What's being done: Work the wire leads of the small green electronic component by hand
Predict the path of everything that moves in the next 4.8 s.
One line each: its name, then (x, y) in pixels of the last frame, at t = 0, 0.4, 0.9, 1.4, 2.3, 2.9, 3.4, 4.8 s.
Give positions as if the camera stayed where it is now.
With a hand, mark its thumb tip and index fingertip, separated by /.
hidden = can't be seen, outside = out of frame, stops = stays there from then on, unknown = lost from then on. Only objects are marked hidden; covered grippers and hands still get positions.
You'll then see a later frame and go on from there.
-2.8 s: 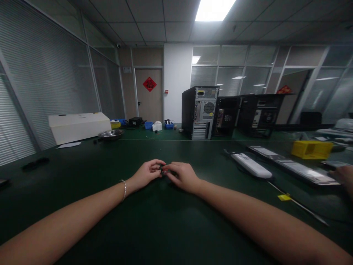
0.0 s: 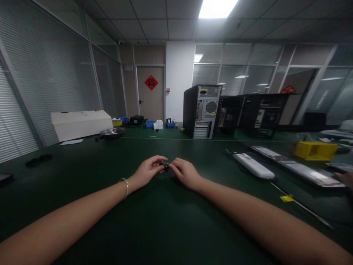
small green and black electronic component: (165, 166) (165, 165) (166, 166) (165, 175) (163, 177) (165, 167) (165, 169) (163, 170)
thin metal pin tool: (169, 164) (169, 164) (170, 164) (169, 162) (170, 175) (171, 168) (171, 169) (168, 173)
left hand: (164, 168)/(168, 161) (164, 166)/(166, 162) (165, 167)/(166, 162) (167, 172)/(169, 177) (167, 183)/(163, 176) (166, 174)/(169, 163) (167, 176)/(169, 166) (165, 171)/(168, 165)
right hand: (171, 167)/(171, 171) (171, 167)/(174, 173) (171, 167)/(172, 172) (172, 165)/(173, 171) (169, 181)/(167, 175) (169, 172)/(167, 165) stops

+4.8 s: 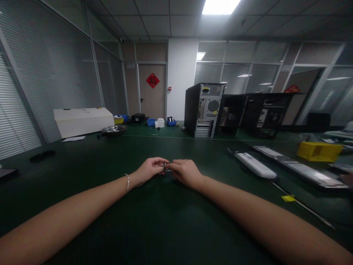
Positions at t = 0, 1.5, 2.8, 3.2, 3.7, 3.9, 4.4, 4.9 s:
small green and black electronic component: (165, 167) (166, 166) (165, 162) (165, 164) (167, 166) (168, 166) (166, 164) (167, 174)
thin metal pin tool: (169, 171) (170, 165) stops
left hand: (166, 169)/(170, 163) (167, 168)/(171, 164) (166, 161)/(166, 156) (167, 166)/(169, 161) (167, 168)/(169, 162) (167, 167)/(169, 162) (166, 164)/(169, 163) (168, 172)/(171, 174)
right hand: (172, 172)/(166, 169) (171, 166)/(174, 171) (172, 165)/(173, 170) (172, 166)/(173, 170) (172, 166)/(174, 172) (172, 166)/(174, 171) (173, 163)/(175, 169) (172, 166)/(174, 171)

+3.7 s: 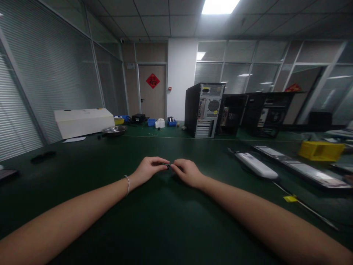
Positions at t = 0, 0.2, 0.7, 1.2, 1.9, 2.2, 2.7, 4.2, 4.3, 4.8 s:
small green and black electronic component: (168, 166) (168, 166) (167, 165) (168, 175) (167, 174) (166, 172) (166, 168) stops
left hand: (167, 168)/(170, 163) (167, 168)/(169, 162) (166, 165)/(170, 163) (169, 173)/(172, 175) (168, 171)/(167, 168) (169, 177)/(168, 170) (166, 174)/(169, 164) (168, 172)/(172, 161) (168, 170)/(172, 160) (165, 166)/(169, 157)
right hand: (172, 167)/(174, 172) (172, 167)/(174, 172) (174, 163)/(175, 169) (172, 166)/(174, 172) (173, 167)/(173, 168) (174, 169)/(172, 168) (172, 176)/(170, 171) (171, 170)/(170, 165) (171, 169)/(170, 165) (174, 172)/(166, 163)

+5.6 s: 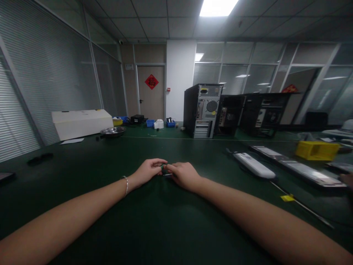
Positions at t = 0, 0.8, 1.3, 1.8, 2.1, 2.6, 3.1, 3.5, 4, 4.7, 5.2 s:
small green and black electronic component: (164, 169) (163, 166) (165, 169) (166, 170) (166, 170) (166, 170) (165, 167) (164, 164) (164, 165) (165, 165) (167, 176)
thin metal pin tool: (169, 174) (170, 164) (169, 167) hidden hidden hidden (169, 166) stops
left hand: (163, 170)/(168, 163) (162, 168)/(168, 161) (165, 169)/(169, 165) (165, 171)/(170, 166) (165, 170)/(169, 165) (165, 171)/(170, 166) (164, 169)/(169, 162) (166, 170)/(168, 160) (166, 170)/(167, 164) (165, 166)/(166, 162) (168, 176)/(171, 177)
right hand: (171, 175)/(165, 170) (170, 166)/(171, 171) (169, 169)/(170, 172) (169, 169)/(170, 173) (169, 169)/(170, 173) (169, 170)/(170, 174) (170, 169)/(169, 173) (170, 167)/(171, 172) (171, 169)/(172, 173) (170, 167)/(171, 171) (171, 166)/(172, 171)

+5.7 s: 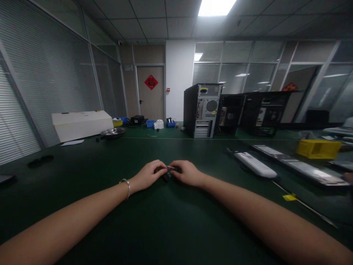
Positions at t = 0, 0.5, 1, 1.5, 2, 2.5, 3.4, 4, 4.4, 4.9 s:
small green and black electronic component: (166, 177) (165, 174) (166, 167) (166, 168) (165, 164) (163, 165) (163, 168) (165, 167) (166, 168) (166, 170)
thin metal pin tool: (170, 167) (170, 171) (173, 166) (172, 167) (172, 167) (169, 170) (168, 174) (170, 164) stops
left hand: (168, 171)/(168, 172) (170, 182)/(166, 175) (167, 173)/(169, 162) (168, 175)/(170, 164) (166, 169)/(169, 159) (164, 168)/(168, 159) (164, 171)/(168, 162) (164, 168)/(169, 163) stops
right hand: (172, 173)/(168, 170) (171, 176)/(168, 172) (171, 170)/(169, 164) (170, 172)/(167, 165) (170, 169)/(166, 162) (173, 172)/(165, 167) (173, 175)/(164, 170) (171, 166)/(172, 172) stops

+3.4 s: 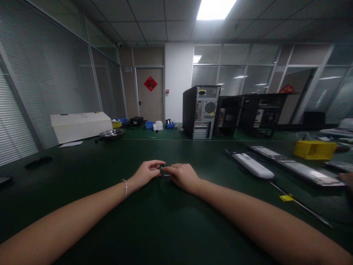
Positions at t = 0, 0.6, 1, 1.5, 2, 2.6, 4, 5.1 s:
thin metal pin tool: (167, 175) (169, 166) (168, 167) (167, 167) (167, 166) (167, 166) hidden hidden
right hand: (171, 176)/(162, 171) (169, 167)/(170, 173) stops

